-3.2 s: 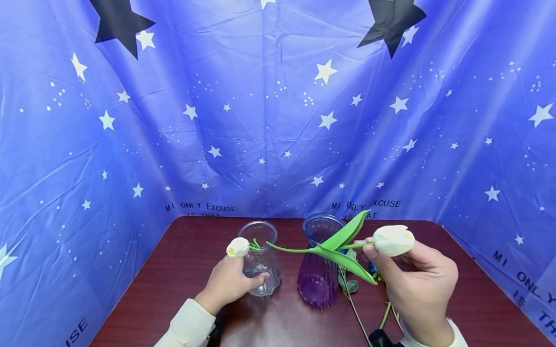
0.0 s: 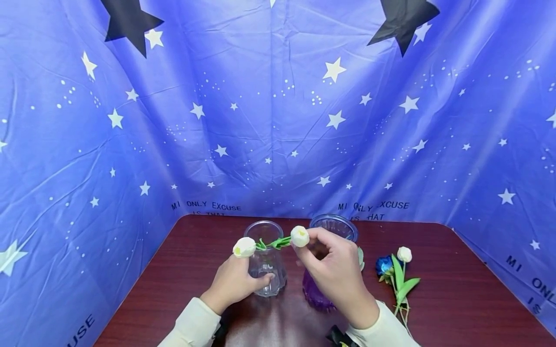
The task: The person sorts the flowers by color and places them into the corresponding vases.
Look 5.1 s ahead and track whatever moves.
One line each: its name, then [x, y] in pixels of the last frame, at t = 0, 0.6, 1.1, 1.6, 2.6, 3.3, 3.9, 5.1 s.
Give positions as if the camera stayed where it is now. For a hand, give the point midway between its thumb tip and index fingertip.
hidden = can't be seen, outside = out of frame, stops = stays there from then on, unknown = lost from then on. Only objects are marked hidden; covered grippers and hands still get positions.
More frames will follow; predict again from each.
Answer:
white tulip: [288, 241] [274, 237] [263, 239] [242, 235] stops
right hand: [301, 244] [286, 244] [276, 247] [254, 245] [258, 258] [295, 259] [357, 233] [399, 231]

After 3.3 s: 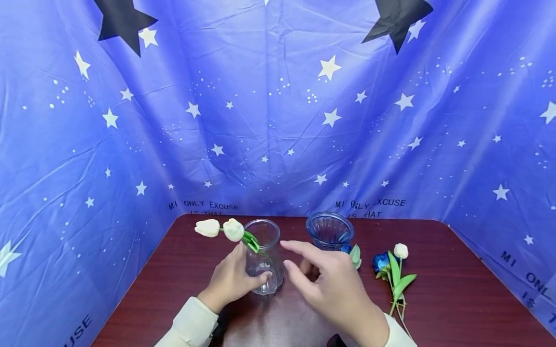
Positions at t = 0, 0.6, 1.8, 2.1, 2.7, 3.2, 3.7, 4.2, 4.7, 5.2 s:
white tulip: [397, 283] [397, 283] [397, 283] [397, 283] [397, 283] [397, 284] [399, 285] [397, 285] [399, 281] [401, 265]
right hand: [290, 257] [352, 230] [395, 228] [401, 239] [412, 256] [418, 260] [416, 267] [416, 273] [415, 264] [412, 243]

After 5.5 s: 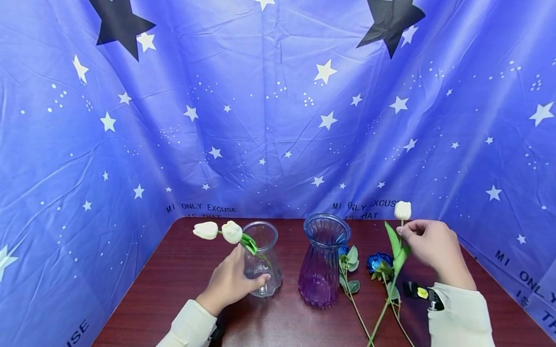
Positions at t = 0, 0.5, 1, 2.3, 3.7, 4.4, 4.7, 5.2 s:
white tulip: [399, 254] [396, 244] [393, 237] [385, 242] [365, 237] [368, 227] [368, 225] [361, 225]
right hand: [407, 232] [409, 220] [410, 218] [406, 234] [398, 233] [408, 232] [409, 231] [405, 228]

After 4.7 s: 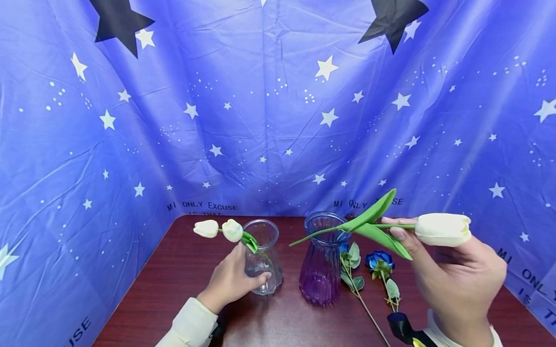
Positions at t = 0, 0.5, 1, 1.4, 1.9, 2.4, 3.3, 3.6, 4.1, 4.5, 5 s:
white tulip: [369, 225] [362, 225] [348, 228] [333, 232] [320, 234] [306, 240] [294, 243] [293, 243] [294, 243] [293, 243] [282, 244]
right hand: [411, 231] [407, 227] [386, 231] [364, 238] [350, 235] [328, 242] [313, 247] [312, 248] [322, 248] [328, 251] [309, 256]

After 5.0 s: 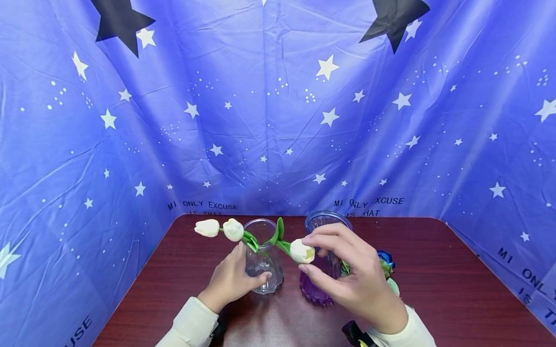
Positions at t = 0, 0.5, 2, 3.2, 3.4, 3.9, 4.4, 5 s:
white tulip: [282, 244] [279, 244] [250, 240] [260, 243] stops
left hand: [268, 261] [268, 262] [271, 262] [262, 266] [258, 269] [267, 286] [291, 288] [317, 268]
right hand: [310, 255] [303, 253] [256, 245] [301, 250] [311, 249] [341, 240] [355, 234] [374, 227]

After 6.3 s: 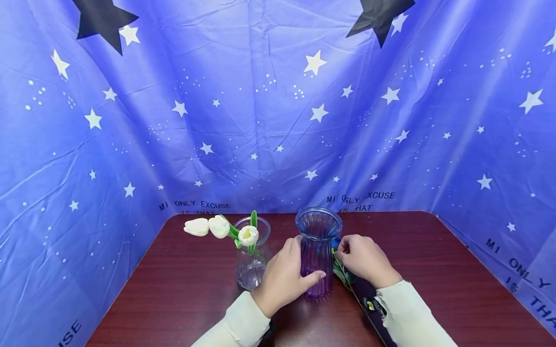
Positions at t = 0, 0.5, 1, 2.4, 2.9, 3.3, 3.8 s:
blue rose: [343, 274] [343, 274] [343, 276] [353, 267] [358, 258] [358, 245] [361, 234]
right hand: [348, 255] [349, 265] [354, 268] [357, 251] [361, 239] [364, 227] [369, 222]

